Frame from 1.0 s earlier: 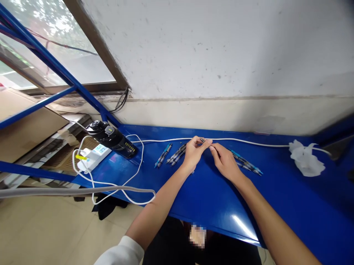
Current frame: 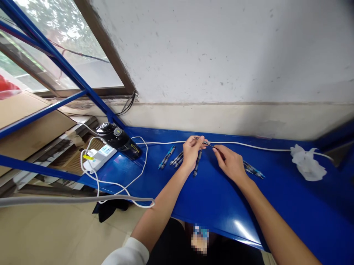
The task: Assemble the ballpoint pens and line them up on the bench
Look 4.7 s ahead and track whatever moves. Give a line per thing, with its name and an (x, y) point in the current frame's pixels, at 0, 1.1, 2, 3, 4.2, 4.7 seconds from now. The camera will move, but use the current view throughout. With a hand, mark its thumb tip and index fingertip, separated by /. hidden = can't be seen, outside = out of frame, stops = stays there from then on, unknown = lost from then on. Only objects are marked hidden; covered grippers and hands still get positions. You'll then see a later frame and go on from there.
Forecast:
gray ballpoint pen: (202, 141) (200, 139) (198, 139) (205, 141) (213, 146) (214, 145)
left hand: (204, 136)/(202, 140) (198, 134)/(198, 137) (196, 134)/(197, 137) (205, 139)/(205, 138) (214, 145)/(215, 142) (215, 146)/(214, 139)
right hand: (215, 151)/(212, 148) (214, 152)/(216, 148) (213, 153)/(216, 155) (213, 152)/(214, 150) (215, 152)/(215, 150) (215, 152)/(217, 153)

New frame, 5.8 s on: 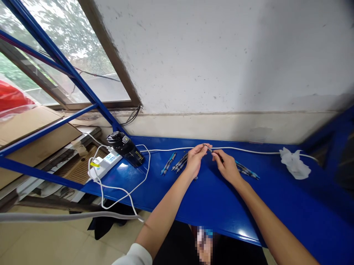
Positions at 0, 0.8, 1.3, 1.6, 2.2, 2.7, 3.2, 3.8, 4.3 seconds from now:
gray ballpoint pen: (209, 149) (202, 149) (202, 155) (204, 155) (205, 157) (200, 165) hidden hidden (184, 168)
gray ballpoint pen: (196, 177) (196, 177) (196, 177) (196, 177) (196, 177) (196, 177) (187, 172) (184, 168) (181, 165)
gray ballpoint pen: hidden hidden (230, 165) (230, 165) (230, 165) (230, 165) (230, 165) (219, 156) (218, 149)
left hand: (208, 147)/(209, 145) (200, 143)/(201, 141) (202, 143)/(206, 141) (205, 145)/(210, 143) (199, 141)/(201, 141) (196, 148)/(195, 146) (200, 157)/(198, 149) (203, 146)/(203, 143) (209, 146)/(210, 143)
right hand: (214, 155)/(212, 156) (213, 157)/(208, 152) (202, 173)/(197, 155) (202, 171)/(196, 161) (203, 172)/(200, 163) (197, 181)/(195, 172) (196, 178)/(192, 170) (219, 159)/(219, 157) (219, 155)/(218, 148)

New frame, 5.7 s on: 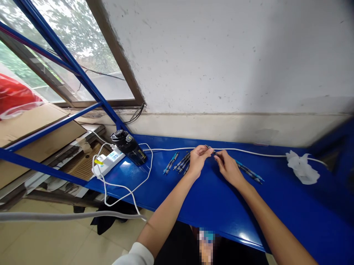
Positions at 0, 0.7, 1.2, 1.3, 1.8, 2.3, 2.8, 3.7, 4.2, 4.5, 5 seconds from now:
gray ballpoint pen: (215, 152) (214, 152) (214, 152) (213, 152) (199, 146) (204, 146) (198, 143) (209, 149) (213, 150) stops
left hand: (214, 149)/(211, 150) (214, 148)/(208, 151) (214, 149)/(209, 151) (212, 148)/(207, 150) (198, 141)/(197, 143) (203, 142)/(202, 144) (196, 140)/(195, 142) (212, 147)/(209, 146) (213, 148)/(212, 147) (214, 148)/(214, 148) (214, 149)/(215, 149)

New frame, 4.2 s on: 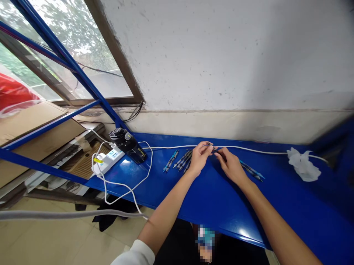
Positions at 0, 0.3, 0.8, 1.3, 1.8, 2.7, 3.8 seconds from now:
right hand: (217, 155)/(216, 155) (217, 154)/(215, 151) (217, 154)/(217, 153) (218, 154)/(216, 154) (219, 154)/(216, 155) (219, 153)/(216, 154) (221, 149)/(220, 151)

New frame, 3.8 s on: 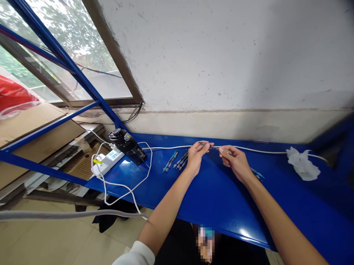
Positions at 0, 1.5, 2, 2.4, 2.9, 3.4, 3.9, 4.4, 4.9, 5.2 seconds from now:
gray ballpoint pen: (217, 148) (251, 156) (247, 152) (230, 149) (192, 167) stops
blue ballpoint pen: (247, 169) (247, 169) (247, 169) (247, 169) (247, 169) (236, 158) (252, 148) (225, 150) (218, 151) (216, 150)
left hand: (210, 145)/(209, 144) (210, 240)/(211, 235) unknown
right hand: (220, 149)/(219, 151) (263, 146)/(262, 155) (253, 142)/(252, 149) (224, 149)/(219, 148) (209, 165)/(208, 158) (229, 158)/(231, 158) (243, 145)/(243, 141) (221, 153)/(219, 148) (216, 157)/(218, 153) (216, 156)/(214, 156)

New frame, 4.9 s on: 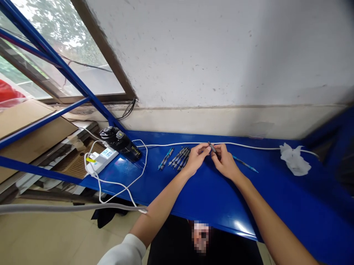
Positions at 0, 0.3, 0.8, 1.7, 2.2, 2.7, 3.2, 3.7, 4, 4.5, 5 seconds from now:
blue ballpoint pen: (212, 148) (209, 148) (207, 148) stops
left hand: (212, 148)/(213, 147) (211, 147)/(211, 145) (210, 146)/(212, 144) (208, 146)/(208, 142) (210, 147)/(211, 142) (209, 145)/(209, 145) (209, 145)/(209, 145) (211, 146)/(208, 147) (211, 147)/(210, 142) (211, 146)/(207, 146) (209, 145)/(205, 148)
right hand: (210, 154)/(213, 149) (211, 153)/(209, 153) (210, 153)/(209, 154) (209, 152)/(210, 154) (210, 153)/(211, 157) (208, 153)/(206, 154) (207, 153)/(209, 156) (209, 153)/(210, 156) (210, 153)/(210, 155) (210, 153)/(211, 151) (210, 153)/(210, 151)

